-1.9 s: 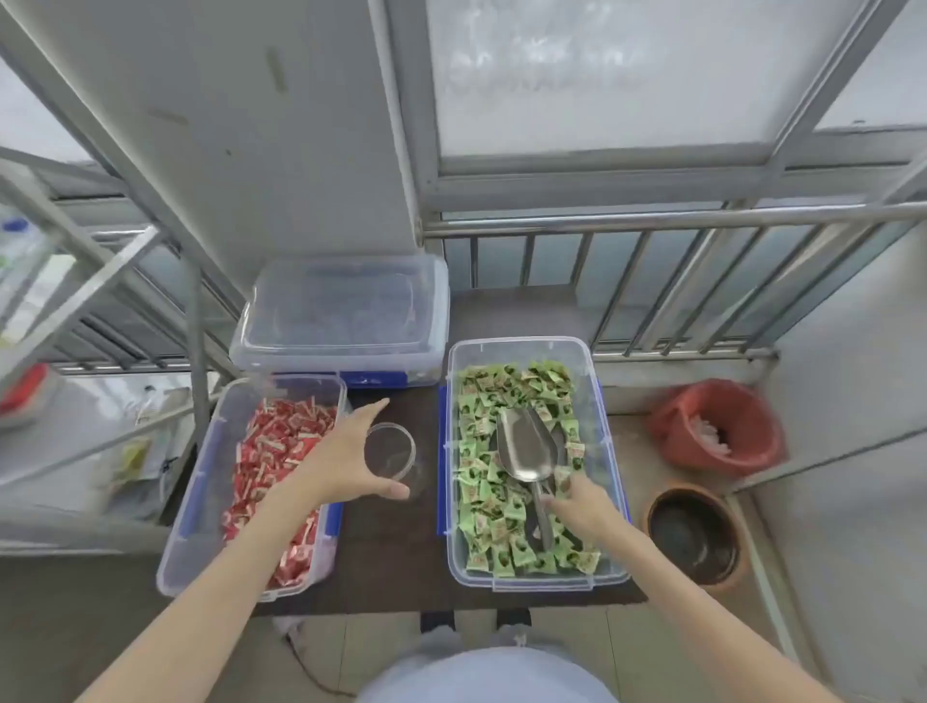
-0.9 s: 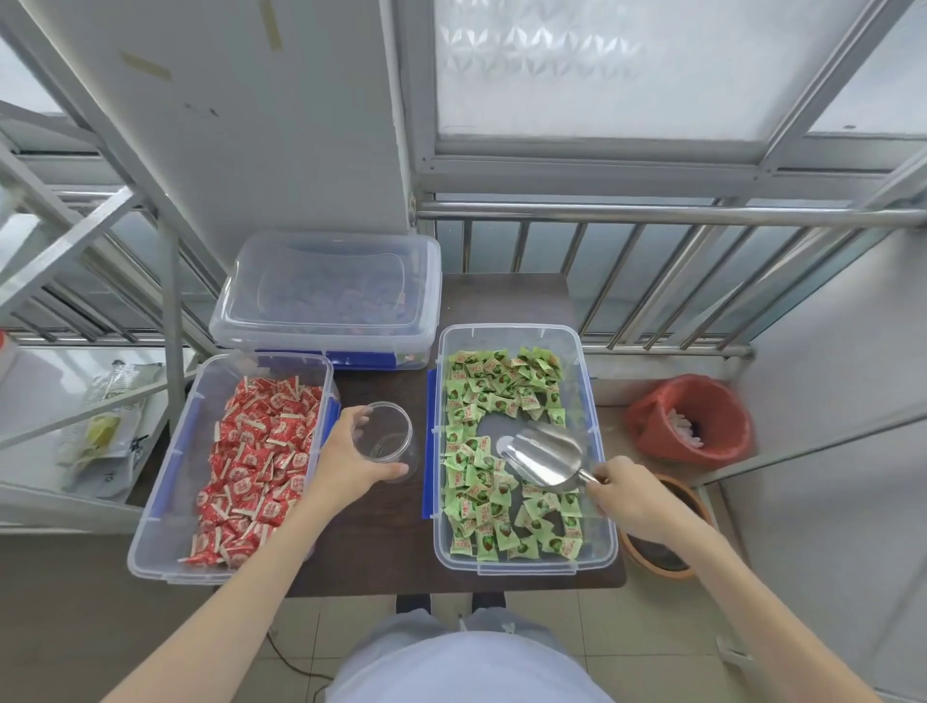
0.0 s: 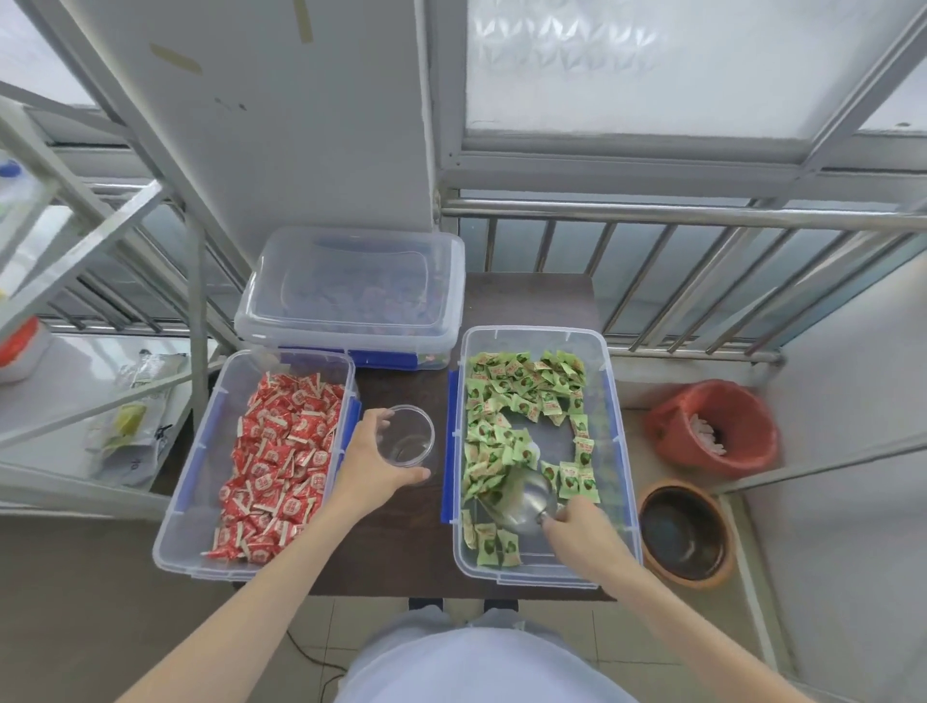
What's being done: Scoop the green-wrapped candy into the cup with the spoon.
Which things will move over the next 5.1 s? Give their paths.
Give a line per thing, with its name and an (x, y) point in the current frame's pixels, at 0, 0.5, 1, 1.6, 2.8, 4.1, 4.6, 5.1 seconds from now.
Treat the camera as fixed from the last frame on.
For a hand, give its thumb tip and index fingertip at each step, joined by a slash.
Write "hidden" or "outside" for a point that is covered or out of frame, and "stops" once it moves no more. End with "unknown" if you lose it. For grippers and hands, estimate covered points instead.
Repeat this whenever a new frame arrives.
clear plastic cup: (406, 438) (405, 438) (405, 436) (405, 436) (438, 370) (426, 395) (432, 410) (431, 412)
metal scoop: (523, 502) (517, 441) (507, 398) (502, 381) (547, 377) (531, 490) (594, 529) (548, 434)
left hand: (429, 471)/(397, 415) (432, 468)/(398, 414) (428, 467)/(398, 412) (429, 468)/(400, 412) (452, 404)/(435, 346) (448, 431)/(425, 372) (465, 440)/(423, 385) (467, 440)/(419, 386)
right hand: (548, 522)/(566, 537) (520, 470)/(512, 485) (510, 435)/(504, 447) (509, 403)/(508, 418) (568, 419)/(551, 414) (569, 498)/(591, 524) (621, 542)/(632, 558) (561, 457)/(568, 475)

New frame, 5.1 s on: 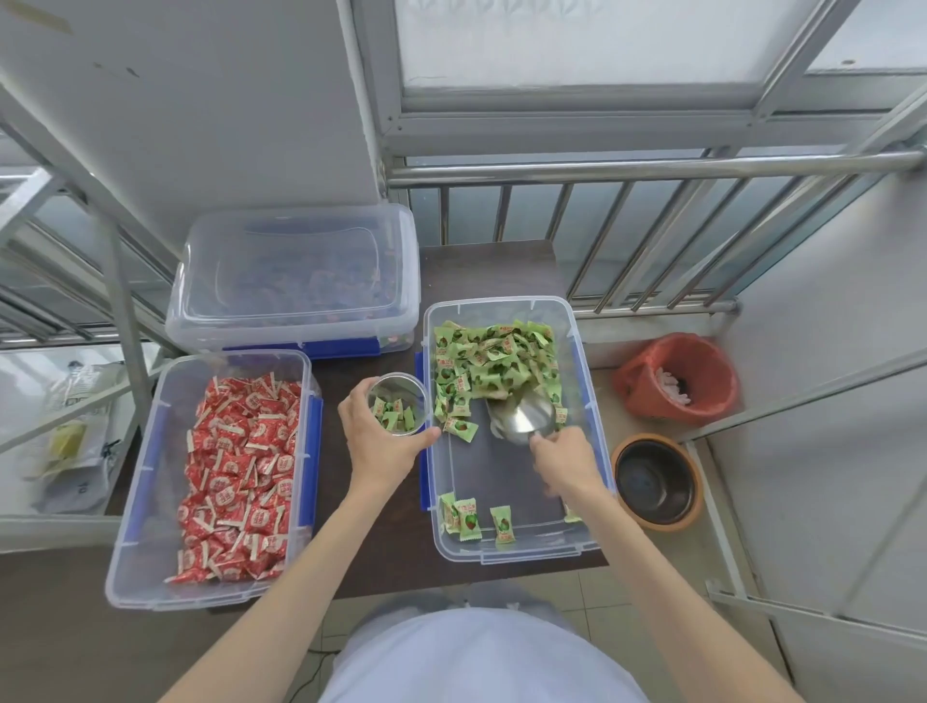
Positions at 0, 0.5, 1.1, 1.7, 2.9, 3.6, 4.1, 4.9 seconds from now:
clear plastic cup: (397, 406) (397, 406) (396, 401) (423, 375) (397, 384) (397, 386) (399, 381) (414, 359)
metal scoop: (521, 415) (513, 403) (511, 400) (477, 379) (486, 460) (468, 385) (494, 382) (445, 331)
left hand: (439, 430)/(382, 379) (436, 427)/(383, 378) (436, 426)/(387, 374) (438, 406)/(418, 340) (437, 412)/(386, 357) (431, 411)/(385, 361) (434, 410)/(388, 351) (444, 383)/(410, 331)
right hand: (536, 436)/(545, 454) (520, 428)/(523, 447) (521, 440)/(511, 449) (525, 394)/(531, 416) (515, 476)/(533, 487) (479, 417)/(475, 425) (517, 427)/(502, 431) (485, 300)/(499, 312)

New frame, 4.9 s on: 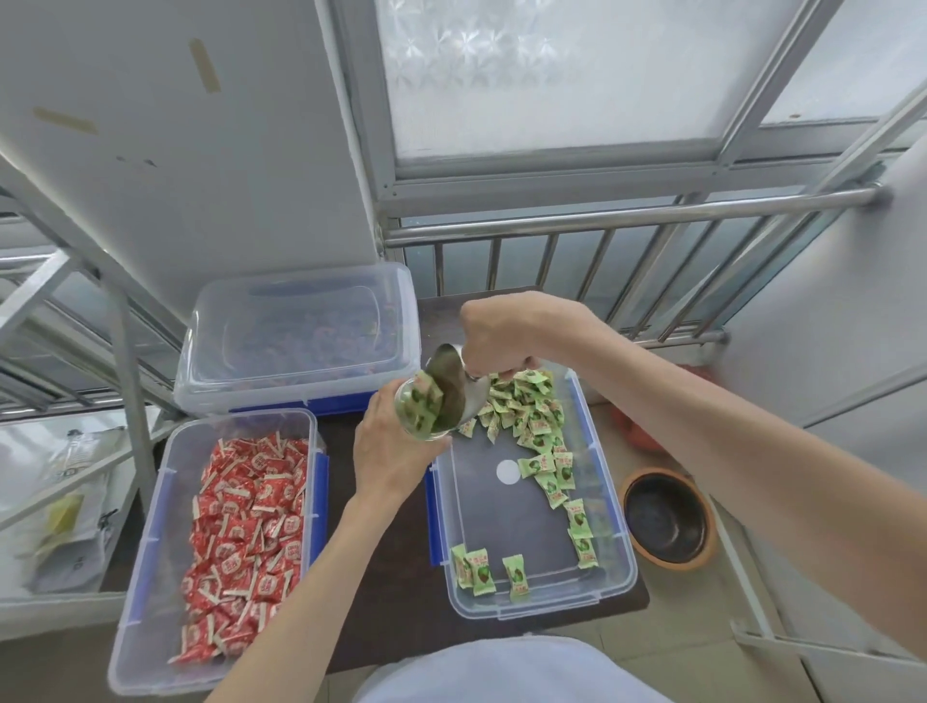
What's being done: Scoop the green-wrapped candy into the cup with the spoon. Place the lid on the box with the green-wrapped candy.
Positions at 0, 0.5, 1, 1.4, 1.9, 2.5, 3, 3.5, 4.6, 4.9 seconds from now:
clear plastic cup: (420, 412) (404, 428) (405, 437) (401, 437) (399, 435) (400, 434) (412, 430) (400, 437) (378, 455) (378, 455)
metal scoop: (450, 387) (549, 474) (502, 563) (486, 495) (469, 435) (494, 429) (451, 411) (454, 405) (512, 465) (510, 474)
left hand: (450, 434)/(414, 385) (443, 453)/(389, 408) (443, 458)/(386, 417) (438, 458)/(381, 419) (435, 455)/(378, 416) (436, 461)/(386, 415) (450, 455)/(407, 397) (439, 466)/(393, 410) (378, 451)/(317, 406) (270, 398)/(241, 413)
right hand: (487, 355)/(501, 367) (579, 461)/(603, 472) (545, 556)/(563, 558) (510, 523)/(517, 555) (474, 466)/(467, 479) (518, 470)/(511, 493) (502, 399)/(526, 416) (502, 390)/(531, 421) (519, 496)/(531, 518) (434, 358)/(429, 378)

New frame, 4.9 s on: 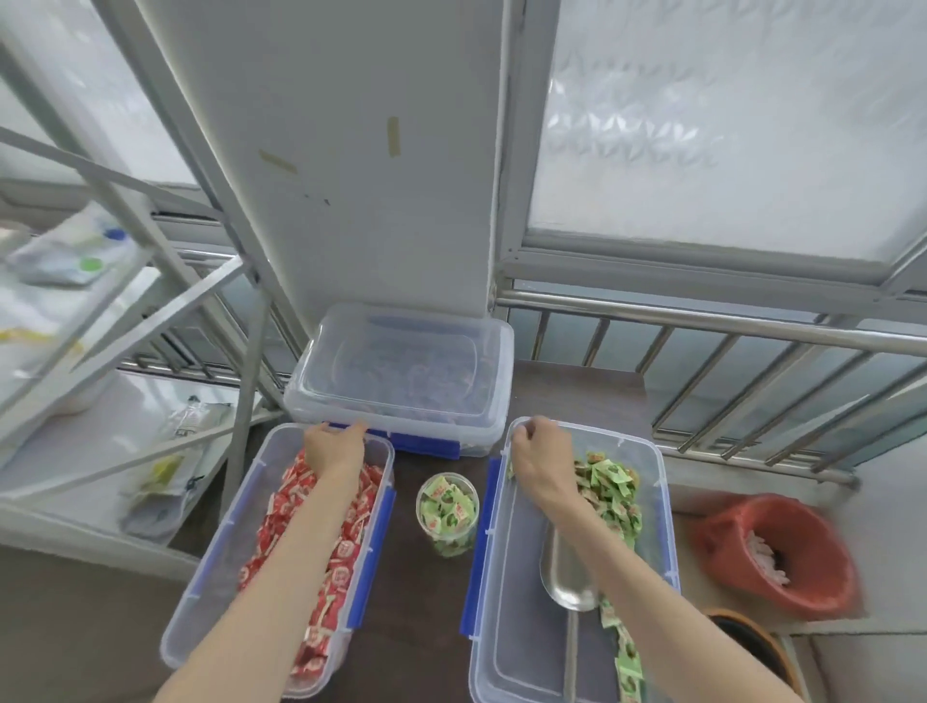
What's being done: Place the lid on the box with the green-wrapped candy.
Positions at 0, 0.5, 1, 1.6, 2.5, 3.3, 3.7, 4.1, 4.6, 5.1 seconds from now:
clear plastic box lid: (403, 368) (400, 365) (457, 377) (596, 572) (586, 582) stops
left hand: (362, 423)/(334, 429) (379, 396)/(333, 429) (416, 403)/(375, 397) (509, 542)/(484, 461) (511, 562)/(488, 507) (522, 575)/(477, 553) (510, 565)/(479, 543) (515, 565)/(480, 519) (516, 561)/(490, 520) (514, 557)/(490, 520)
right hand: (522, 428)/(513, 447) (478, 392)/(512, 385) (492, 452)/(539, 443) (676, 676)/(702, 676) (665, 639)/(700, 663) (666, 624)/(677, 610) (673, 629)/(671, 602) (665, 628)/(701, 582) (663, 615)/(656, 599) (658, 606)/(675, 598)

